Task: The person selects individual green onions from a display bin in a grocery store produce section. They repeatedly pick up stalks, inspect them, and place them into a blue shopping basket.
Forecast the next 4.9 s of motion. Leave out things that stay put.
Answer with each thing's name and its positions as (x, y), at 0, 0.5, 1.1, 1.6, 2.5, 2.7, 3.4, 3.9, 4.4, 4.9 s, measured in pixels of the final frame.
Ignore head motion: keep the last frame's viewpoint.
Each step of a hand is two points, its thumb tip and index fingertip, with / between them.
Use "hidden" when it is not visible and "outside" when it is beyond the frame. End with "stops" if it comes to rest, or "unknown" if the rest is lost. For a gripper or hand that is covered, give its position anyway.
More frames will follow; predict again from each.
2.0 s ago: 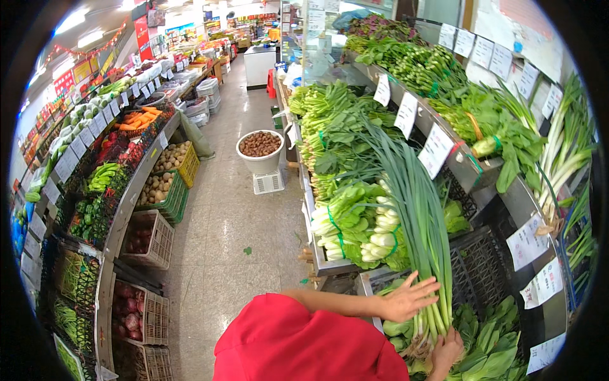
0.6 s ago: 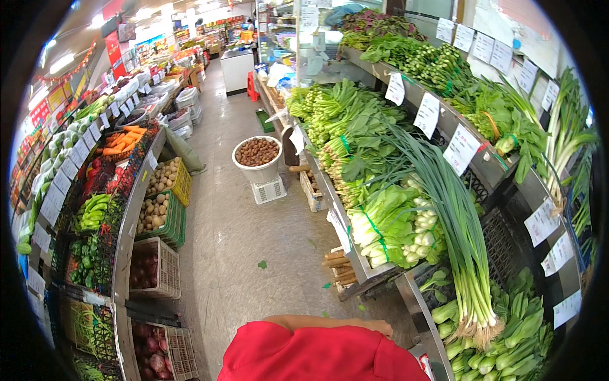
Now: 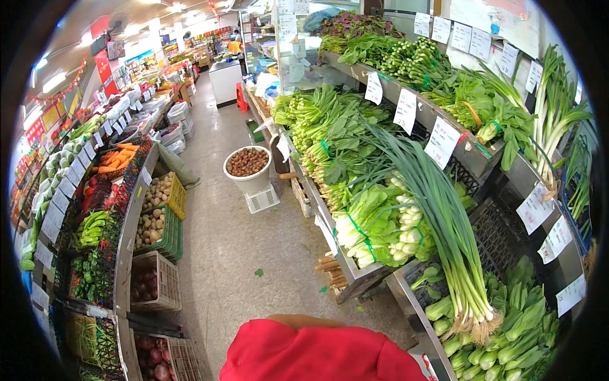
single green onion: hidden hidden hidden hidden hidden hidden (580, 190) (581, 181) (590, 177) (578, 203)
left hand: (378, 345)/(376, 345) (373, 340)/(372, 340) (373, 336)/(373, 337) (384, 321)/(383, 325) unknown
right hand: (400, 335)/(402, 336) (401, 334)/(404, 338) (408, 340)/(412, 347) (441, 339)/(437, 345) (529, 298)/(530, 294) (552, 261)/(552, 263) (557, 202)/(560, 206) (569, 194)/(568, 194) (591, 189)/(590, 186) (569, 244)/(570, 239)

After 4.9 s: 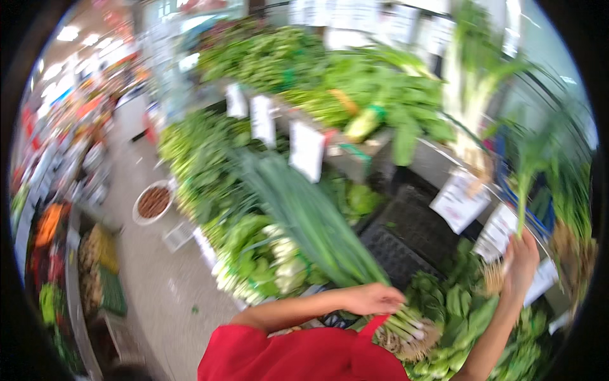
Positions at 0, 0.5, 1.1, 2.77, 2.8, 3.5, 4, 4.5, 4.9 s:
single green onion: (525, 179) (497, 205) (445, 229) (341, 258) (345, 257) (361, 266) (357, 270) hidden hidden
left hand: (394, 311)/(400, 306) (461, 290)/(466, 285) (448, 262)/(448, 257) (247, 130)/(247, 137) (247, 131)/(247, 137) (274, 143)/(274, 147) (268, 125)/(254, 111) (334, 244)/(337, 219) (345, 262)/(351, 235)
right hand: (518, 235)/(519, 226) (457, 303)/(467, 291) (416, 344)/(422, 331) (399, 331)/(403, 322) (401, 328)/(405, 320) (427, 324)/(428, 317) (423, 328)/(424, 320) (442, 327)/(444, 319) (535, 202)/(533, 200)

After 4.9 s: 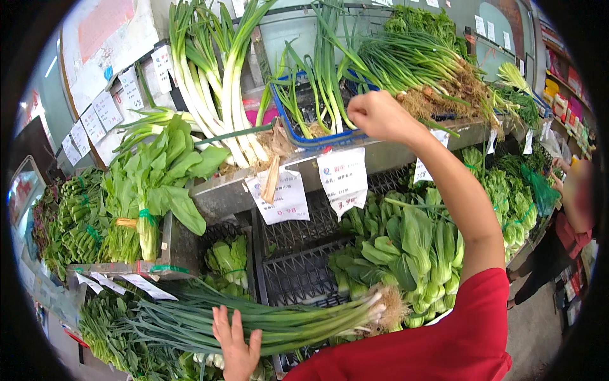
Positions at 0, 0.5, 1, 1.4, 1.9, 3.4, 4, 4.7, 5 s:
pair of long green onions: (326, 74) (324, 67) (325, 58) (330, 54) (340, 65) (345, 181) (355, 249) (372, 301) (374, 301)
left hand: (258, 334)/(238, 313) (271, 335)/(246, 315) (272, 331)/(249, 313) (270, 330)/(250, 313) (271, 333)/(247, 314) (340, 314)/(326, 285) (378, 316)/(387, 317) (393, 341)/(398, 338) (388, 321)/(395, 313)
right hand: (359, 116)/(356, 116) (342, 131)/(340, 131) (343, 102)/(339, 101) (335, 97)/(332, 95) (378, 106)/(376, 103) (379, 285)/(369, 259) (398, 340)/(380, 328) (405, 361)/(392, 353) (393, 376)/(391, 367)

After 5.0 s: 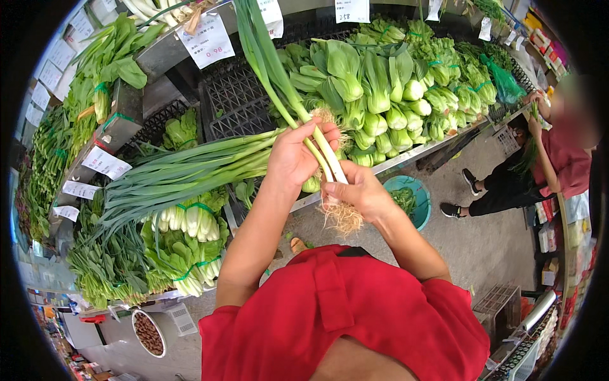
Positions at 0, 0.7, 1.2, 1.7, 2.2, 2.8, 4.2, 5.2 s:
pair of long green onions: (272, 72) (297, 76) (293, 84) (302, 94) (328, 129) (281, 160) (208, 165) hidden
left hand: (309, 122)/(319, 118) (345, 138)/(348, 132) (341, 145)/(344, 141) (328, 127)/(336, 128) (333, 113)/(337, 107) (198, 105)/(218, 101) (93, 185)/(94, 189) (161, 163)/(151, 152)
right hand: (328, 187)/(326, 180) (362, 168)/(365, 168) (355, 191)/(364, 161) (367, 201)/(376, 193) (395, 240)/(405, 232) (427, 218)/(425, 213) (296, 138)/(294, 132) (318, 107)/(312, 98)

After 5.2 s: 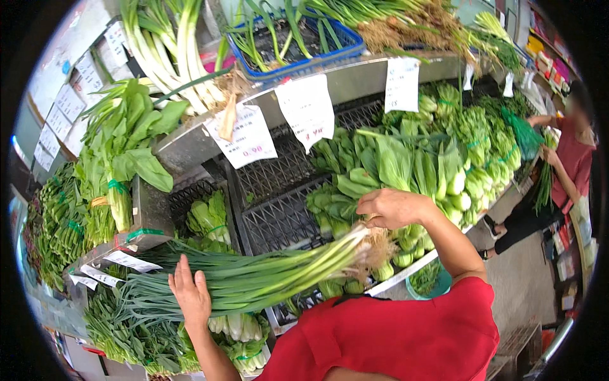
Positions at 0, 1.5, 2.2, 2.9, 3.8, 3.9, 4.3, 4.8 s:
single green onion: (295, 33) (277, 14) (282, 22) (295, 111) (216, 307) (211, 334) (225, 320) (253, 274)
left hand: (198, 274)/(185, 258) (234, 301)/(216, 290) (276, 281)/(261, 268) (320, 244)/(317, 219) (158, 278)/(163, 250) (137, 304)/(139, 285) (130, 304)/(135, 301) (118, 268)/(120, 273)
right hand: (372, 226)/(365, 214) (304, 36)/(295, 34) (316, 37)/(307, 32) (358, 209)/(339, 181) (425, 279)/(405, 278) (418, 277)/(400, 279) (370, 275)/(356, 268) (354, 233)/(345, 223)

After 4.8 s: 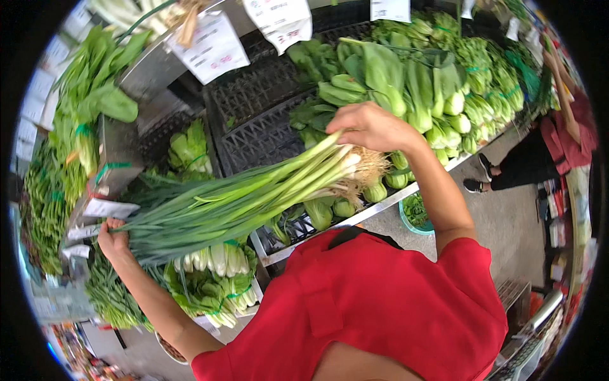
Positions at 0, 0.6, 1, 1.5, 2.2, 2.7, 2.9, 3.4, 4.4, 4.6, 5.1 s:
single green onion: (233, 195) (245, 188) hidden hidden hidden hidden hidden hidden hidden hidden hidden
pair of thin green onions: outside outside outside outside outside outside outside hidden outside (313, 37) (379, 130)
left hand: (104, 220)/(106, 226) (98, 231)/(88, 248) (212, 204)/(201, 192) (214, 206)/(202, 193) (196, 231)/(184, 213) (194, 221)/(185, 209) (195, 219)/(186, 208) (198, 220)/(189, 212) (317, 205)/(319, 186) (336, 184)/(344, 160) (390, 175)/(397, 163)
right hand: (343, 140)/(332, 129) (358, 142)/(348, 130) (359, 157)/(347, 138) (326, 31)/(315, 17) outside outside outside unknown

